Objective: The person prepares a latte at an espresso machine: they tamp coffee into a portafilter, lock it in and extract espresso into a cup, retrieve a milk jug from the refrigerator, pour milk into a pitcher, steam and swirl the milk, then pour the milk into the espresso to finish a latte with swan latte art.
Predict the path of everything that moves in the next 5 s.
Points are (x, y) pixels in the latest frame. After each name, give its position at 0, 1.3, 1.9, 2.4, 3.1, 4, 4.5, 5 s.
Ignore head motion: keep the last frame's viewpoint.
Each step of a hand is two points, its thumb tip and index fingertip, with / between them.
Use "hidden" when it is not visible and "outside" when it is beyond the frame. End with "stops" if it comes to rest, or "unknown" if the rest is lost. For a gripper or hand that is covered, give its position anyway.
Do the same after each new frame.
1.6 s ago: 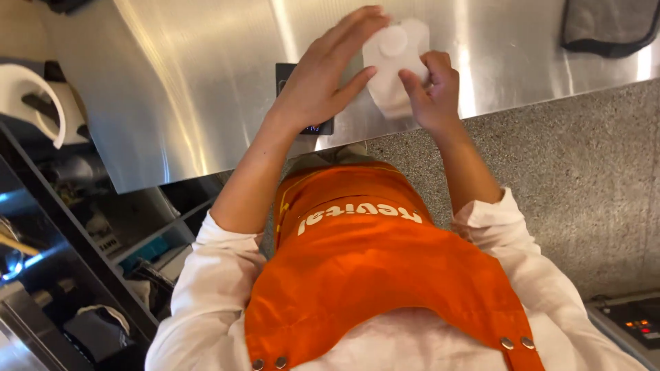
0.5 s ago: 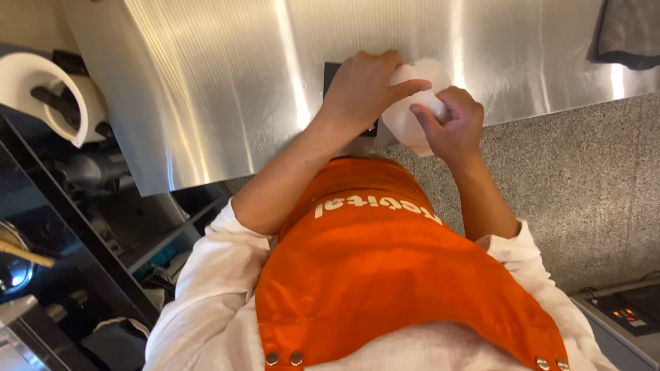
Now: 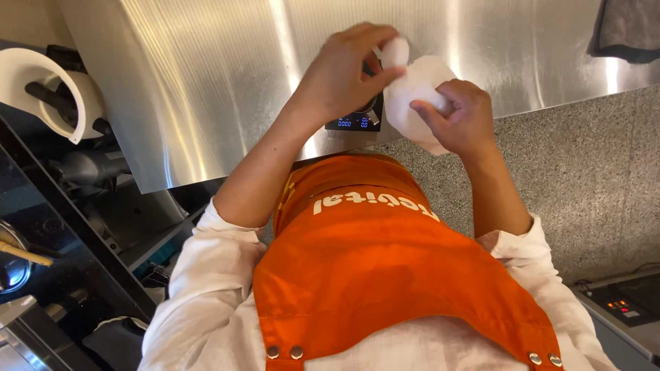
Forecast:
white plastic milk jug: (421, 103) (459, 108) (464, 111) (463, 109) (464, 107) (459, 105) stops
white milk jug cap: (395, 53) (329, 77) (335, 83) (345, 85) (354, 87) stops
left hand: (399, 73)/(399, 37) (338, 89)/(328, 62) (345, 94)/(336, 70) (353, 97)/(343, 68) (361, 96)/(356, 74) (361, 93)/(355, 72) stops
right hand: (411, 108)/(436, 102) (396, 114)/(425, 110) (400, 115)/(428, 110) (400, 112)/(430, 108) (400, 110)/(430, 104) (393, 108)/(424, 104) stops

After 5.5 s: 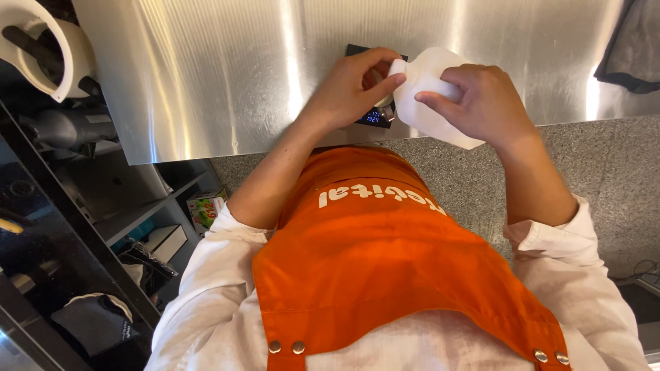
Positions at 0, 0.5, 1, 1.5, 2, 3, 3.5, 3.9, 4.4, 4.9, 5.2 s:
white plastic milk jug: (445, 98) (454, 92) (442, 85) (452, 52) (442, 47) (442, 47) hidden hidden hidden hidden hidden
white milk jug cap: (397, 70) (424, 60) (451, 50) (471, 44) (493, 38) hidden hidden hidden hidden hidden hidden
steel milk pitcher: (382, 95) (382, 95) (382, 95) (382, 95) (382, 95) (199, 370) outside outside outside stops
left hand: (401, 82)/(398, 65) (447, 48)/(399, 87) (470, 50)/(422, 59) (513, 49)/(461, 35) (364, 112)/(343, 90) outside outside unknown
right hand: (421, 101)/(446, 93) (427, 106)/(459, 106) (444, 92)/(474, 96) (457, 82)/(478, 73) (392, 122)/(385, 113) (226, 314)/(240, 313) (165, 357)/(179, 353) (170, 357)/(183, 353) (160, 360)/(159, 350) outside outside

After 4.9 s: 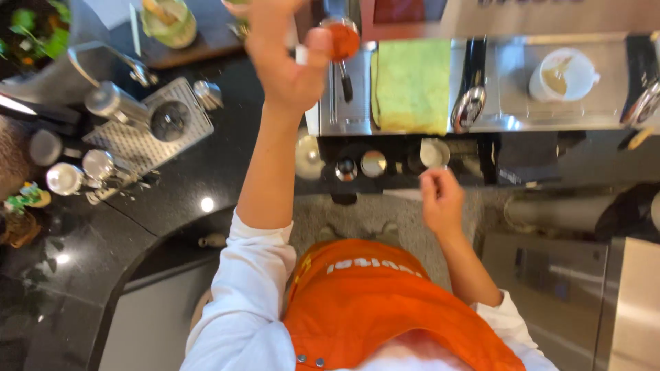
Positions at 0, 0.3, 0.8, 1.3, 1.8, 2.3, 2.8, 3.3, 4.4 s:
steel milk pitcher: (431, 156) (431, 156) (431, 156) (424, 160) (428, 162) (428, 174) (399, 175) stops
round chrome steam knob: (339, 39) (330, 6) (328, 35) (328, 35) (328, 35) (328, 35) (336, 30) stops
left hand: (328, 37)/(321, 7) (350, 17)/(351, 12) (380, 169)/(385, 165) (420, 182)/(407, 166) (425, 177)/(405, 159) (404, 180)/(407, 171) (345, 56)/(350, 7) (360, 48)/(321, 7) (358, 45)/(338, 9)
right hand: (425, 178)/(424, 178) (385, 168)/(385, 168) (423, 166)/(421, 168) (443, 170)/(441, 163) (421, 180)/(439, 146) (417, 193)/(432, 157) (388, 200)/(402, 156) (377, 203)/(392, 159) (382, 200)/(399, 157)

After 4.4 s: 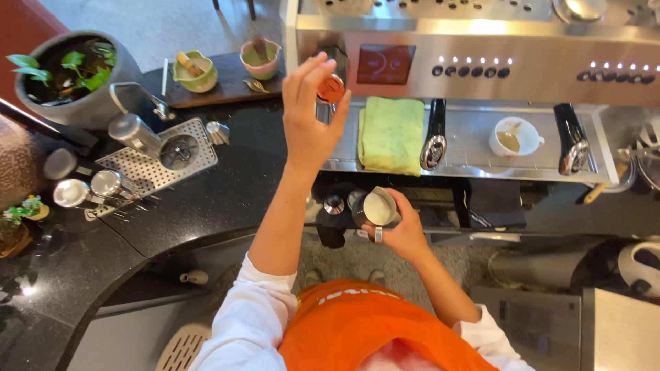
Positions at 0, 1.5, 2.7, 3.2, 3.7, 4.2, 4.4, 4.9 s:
steel milk pitcher: (376, 208) (372, 206) (367, 198) (367, 196) (359, 188) (359, 202) stops
left hand: (346, 92)/(331, 64) (334, 137)/(306, 96) (332, 148)/(302, 89) (270, 67)/(329, 29) (280, 108)/(306, 119) (348, 139)/(338, 142) (349, 138)/(338, 145) (313, 107)/(308, 82)
right hand: (365, 228)/(381, 191) (360, 227)/(378, 188) (356, 219)/(369, 179) (356, 216)/(369, 178) (346, 207)/(364, 171) (346, 220)/(365, 185) stops

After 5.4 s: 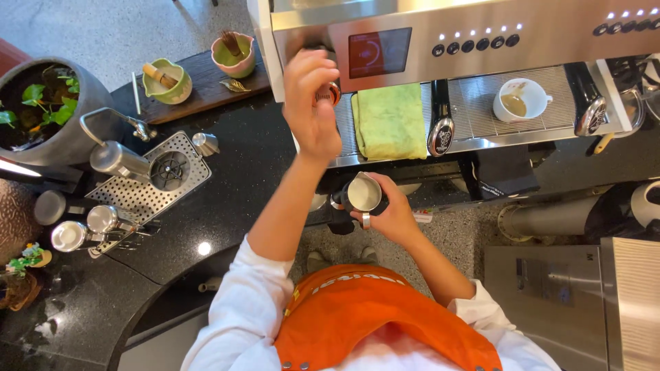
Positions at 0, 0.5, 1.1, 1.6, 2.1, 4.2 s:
steam wand with black grip: (332, 129) (332, 129) (332, 129) (338, 137) (336, 137) (343, 137)
left hand: (329, 106)/(326, 77) (315, 147)/(298, 62) (300, 139)/(310, 128) (339, 157)/(342, 144) (333, 151)/(337, 143) (341, 115)/(300, 102)

